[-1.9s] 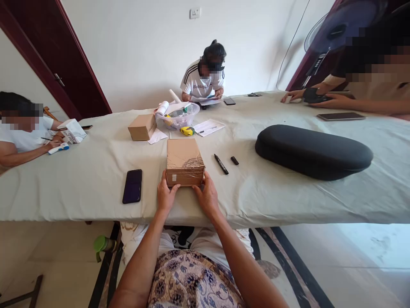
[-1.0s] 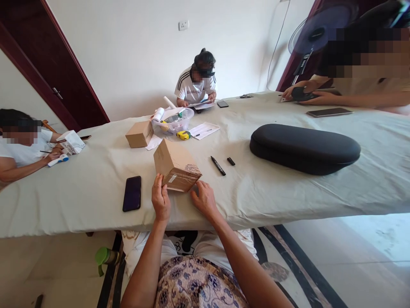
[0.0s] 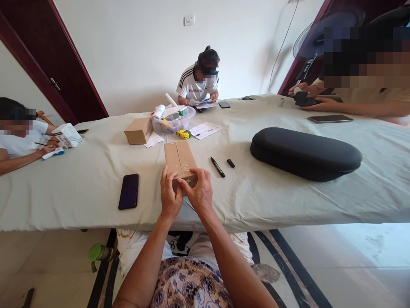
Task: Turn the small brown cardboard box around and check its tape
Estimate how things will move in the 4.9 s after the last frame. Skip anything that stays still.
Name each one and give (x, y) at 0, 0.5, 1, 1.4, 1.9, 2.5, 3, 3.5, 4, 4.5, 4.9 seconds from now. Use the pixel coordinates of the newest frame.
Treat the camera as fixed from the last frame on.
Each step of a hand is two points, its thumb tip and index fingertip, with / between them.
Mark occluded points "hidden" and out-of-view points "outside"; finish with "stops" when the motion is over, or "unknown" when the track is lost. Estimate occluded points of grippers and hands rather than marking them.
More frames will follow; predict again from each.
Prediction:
small brown taped cardboard box: (180, 163) (181, 168) (183, 167) (183, 167) (184, 167) (185, 168) (184, 168) (182, 168) (181, 170) (179, 172) (167, 175)
left hand: (178, 183)/(177, 174) (172, 179)/(175, 173) (172, 192)/(172, 190) (174, 193)/(175, 195) (175, 194)/(173, 197) (181, 195)/(171, 190) (178, 194)/(173, 192) (177, 194)/(175, 196) (182, 200)/(183, 199) (180, 200)/(178, 210) (166, 198)/(165, 209)
right hand: (181, 177)/(190, 171) (199, 178)/(195, 169) (199, 192)/(195, 192) (196, 190)/(198, 193) (197, 191)/(198, 194) (189, 195)/(196, 192) (192, 193)/(194, 192) (198, 191)/(197, 190) (205, 190)/(203, 188) (206, 190)/(210, 185) (196, 192)/(197, 187)

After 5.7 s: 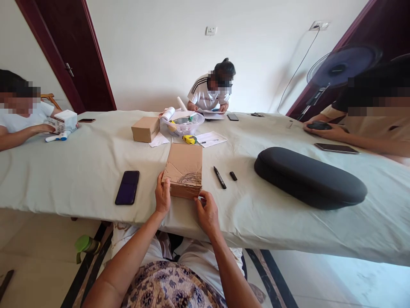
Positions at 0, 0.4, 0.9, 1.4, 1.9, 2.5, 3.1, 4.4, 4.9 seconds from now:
small brown taped cardboard box: (183, 170) (182, 174) (181, 171) (184, 173) (183, 172) (177, 169) (192, 183) (188, 179) (191, 178)
left hand: (166, 179)/(164, 171) (166, 181)/(165, 173) (177, 187)/(164, 171) (178, 186)/(165, 171) (178, 186)/(165, 171) (169, 182)/(161, 172) (176, 191)/(171, 176) (163, 182)/(161, 172) (167, 184)/(161, 181)
right hand: (197, 198)/(196, 195) (196, 198)/(196, 197) (198, 199)/(197, 192) (202, 189)/(199, 191) (197, 189)/(199, 177) (193, 192)/(195, 182) (206, 190)/(218, 170) (217, 184)/(215, 176) (215, 192)/(215, 193)

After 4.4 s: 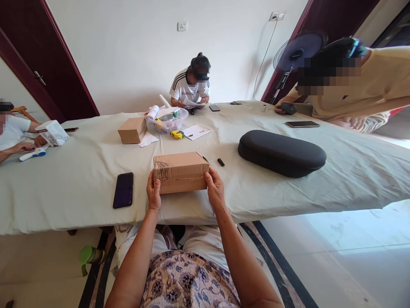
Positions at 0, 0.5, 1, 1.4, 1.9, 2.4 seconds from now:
small brown taped cardboard box: (181, 172) (183, 171) (183, 167) (175, 169) (172, 164) (172, 160)
left hand: (157, 179)/(154, 170) (161, 180)/(155, 178) (178, 185)/(156, 172) (166, 180)/(148, 172) (172, 169)/(163, 157) (177, 166)/(165, 156)
right hand: (206, 172)/(204, 165) (206, 180)/(207, 181) (183, 181)/(208, 172) (190, 186)/(205, 173) (179, 191)/(183, 189) (184, 170)/(193, 157)

